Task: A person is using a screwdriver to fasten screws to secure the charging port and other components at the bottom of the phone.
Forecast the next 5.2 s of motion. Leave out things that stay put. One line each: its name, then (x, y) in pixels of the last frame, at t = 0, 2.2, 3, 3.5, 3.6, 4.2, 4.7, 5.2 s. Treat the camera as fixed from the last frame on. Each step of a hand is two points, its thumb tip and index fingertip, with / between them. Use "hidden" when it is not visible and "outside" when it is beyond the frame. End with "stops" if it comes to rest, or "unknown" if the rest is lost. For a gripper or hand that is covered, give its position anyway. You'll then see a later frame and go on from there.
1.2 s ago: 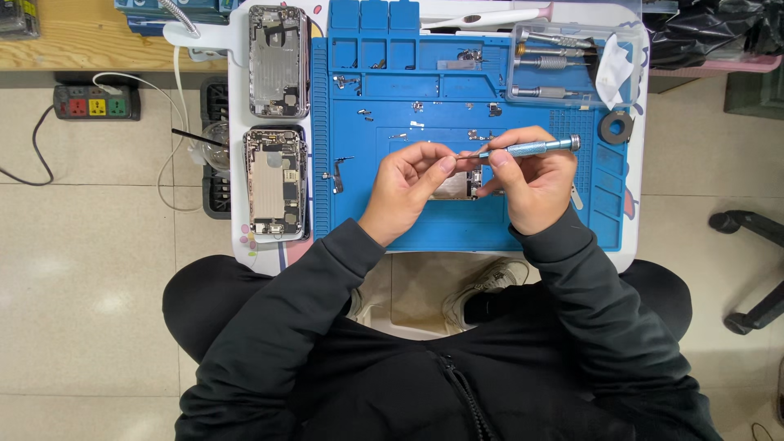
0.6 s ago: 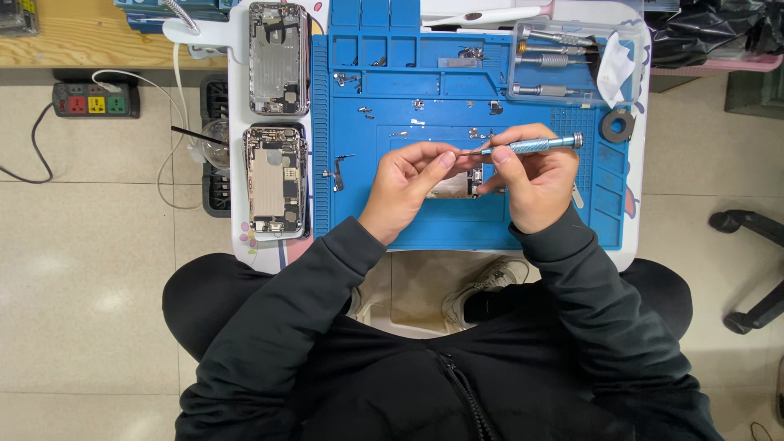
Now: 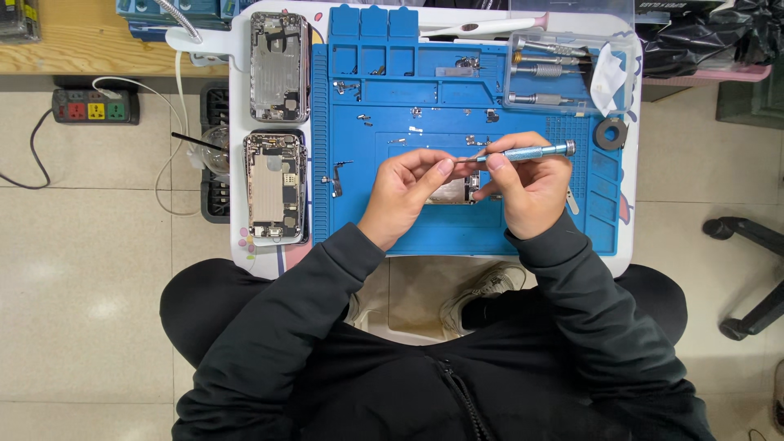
blue precision screwdriver: (524, 153) (554, 158) (540, 135) (514, 150) (517, 149) (527, 146) (533, 147) (522, 151)
silver phone housing: (443, 189) (443, 189) (440, 184) (440, 187) (441, 186) (446, 186) (442, 167) (443, 167)
right hand: (491, 155)/(489, 153) (520, 158)/(514, 155) (518, 135)/(513, 138) (492, 151)/(489, 154) (495, 150)/(492, 152) (509, 145)/(504, 148) (513, 146)/(508, 147) (505, 149)/(500, 152)

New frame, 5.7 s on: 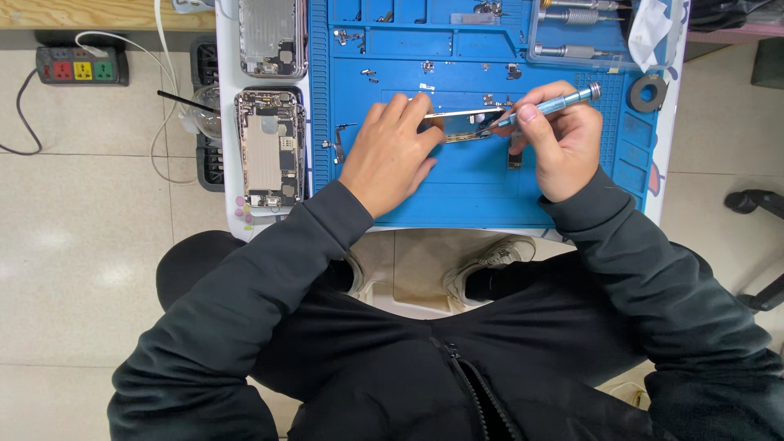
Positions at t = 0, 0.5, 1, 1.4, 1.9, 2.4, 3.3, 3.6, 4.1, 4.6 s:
blue precision screwdriver: (546, 108) (531, 113) (516, 75) (499, 102) (491, 109) (487, 113) (481, 116) (481, 117) (475, 121) (458, 120)
right hand: (526, 105)/(521, 110) (532, 98)/(510, 112) (501, 67)/(509, 69) (492, 95)/(485, 101) (471, 107)/(483, 108) (468, 113)/(478, 111) (463, 113)/(476, 115) (463, 113)/(476, 117) (459, 115)/(459, 104) (454, 107)/(450, 101)

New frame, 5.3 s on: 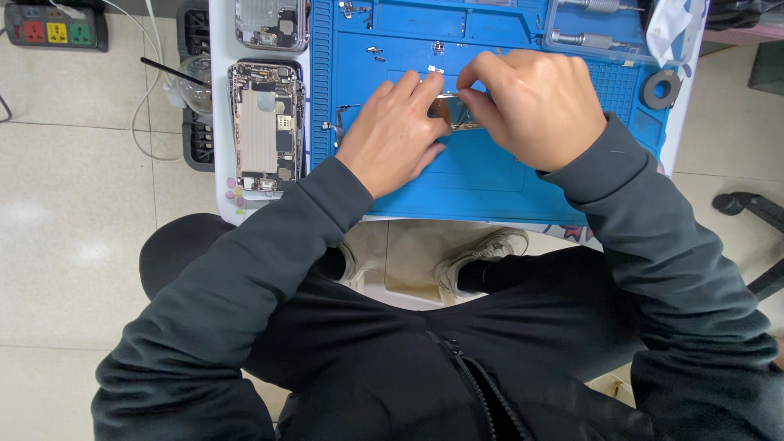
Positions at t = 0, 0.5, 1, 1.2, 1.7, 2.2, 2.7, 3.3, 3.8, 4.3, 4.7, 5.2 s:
blue precision screwdriver: (467, 110) (467, 112) (471, 107) (471, 111) (471, 109) hidden hidden (461, 107) (462, 108) (481, 102) (535, 93) (676, 70)
right hand: (465, 93)/(467, 80) (464, 89)/(486, 87) (476, 105)/(474, 98) (479, 112)/(471, 101) (479, 105)/(475, 98) (468, 112)/(457, 103) (452, 105)/(449, 95) (464, 90)/(454, 79) (468, 89)/(453, 82) (459, 104)/(462, 74) (526, 98)/(529, 82) (672, 93)/(685, 67)

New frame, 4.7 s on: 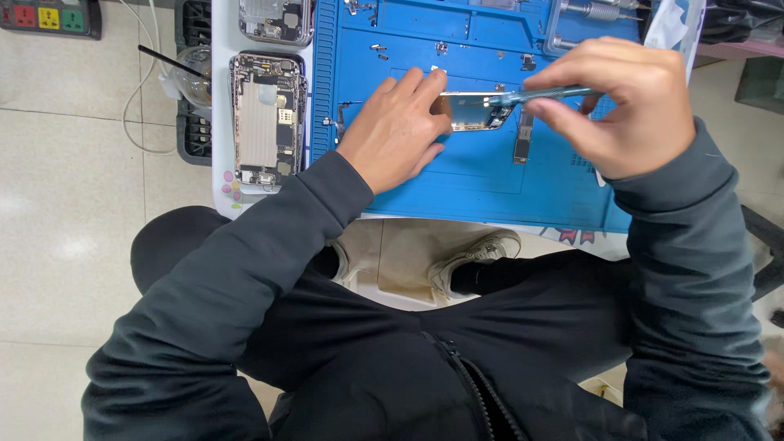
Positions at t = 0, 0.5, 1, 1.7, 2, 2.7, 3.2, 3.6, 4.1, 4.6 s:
blue precision screwdriver: (541, 94) (674, 79) (656, 149) hidden hidden hidden (640, 140) stops
silver precision screwdriver: (588, 47) (588, 47) (588, 47) (588, 47) (588, 47) (583, 42) (535, 112) (500, 119) stops
right hand: (531, 100)/(535, 84) (669, 102)/(682, 77) (645, 149)/(660, 128) (621, 64)/(627, 52) (563, 49)/(572, 22) (575, 38)/(585, 31) (536, 104)/(535, 104) (501, 117)/(500, 113) (499, 113)/(499, 112) (497, 112)/(498, 114)

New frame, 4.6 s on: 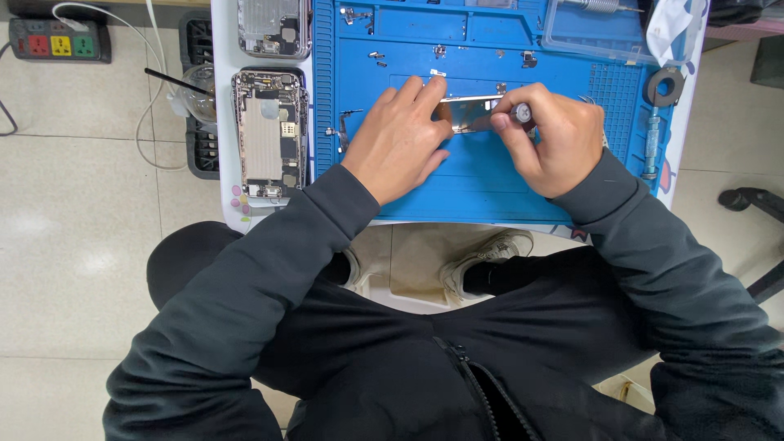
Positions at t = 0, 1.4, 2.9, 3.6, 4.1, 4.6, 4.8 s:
silver precision screwdriver: (501, 119) (470, 116) hidden hidden hidden hidden (478, 113)
right hand: (499, 112)/(501, 113) (473, 108)/(464, 101) (465, 88)/(465, 86) (475, 86)/(466, 87) (461, 93)/(471, 89) (462, 90)/(475, 88) (473, 100)/(471, 83)

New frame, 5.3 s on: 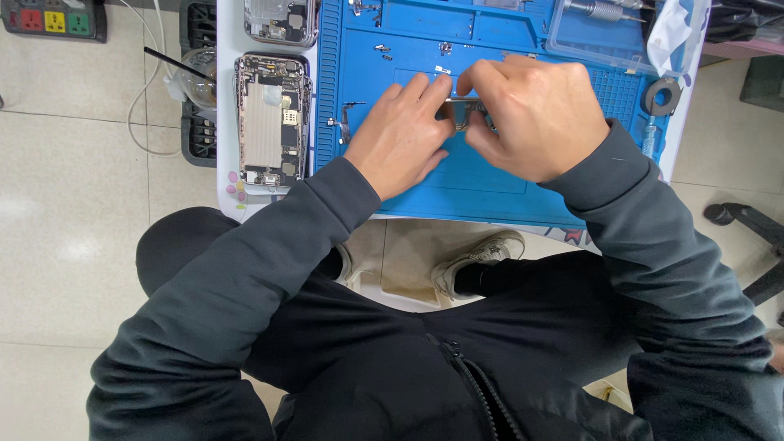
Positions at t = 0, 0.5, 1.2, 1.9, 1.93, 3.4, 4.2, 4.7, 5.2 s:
silver phone housing: (459, 114) (459, 114) (459, 115) (462, 114) (462, 114) (475, 111) (475, 112) (477, 130) (474, 137)
silver precision screwdriver: (483, 115) hidden hidden (486, 117) (488, 116) hidden (586, 43) (583, 42) (600, 45)
left hand: (443, 150)/(432, 132) (442, 152)/(436, 131) (443, 153)/(434, 136) (443, 153)/(439, 129) (443, 153)/(438, 129) (441, 147)/(431, 131) (443, 147)/(452, 121) (458, 106)/(484, 95) (461, 111)/(473, 107)
right hand: (472, 105)/(470, 87) (471, 99)/(471, 86) (466, 96)/(481, 85) (459, 111)/(473, 95) (462, 112)/(474, 93) outside/(694, 8) (600, 36)/(587, 33) (592, 42)/(579, 31) (636, 34)/(615, 21)

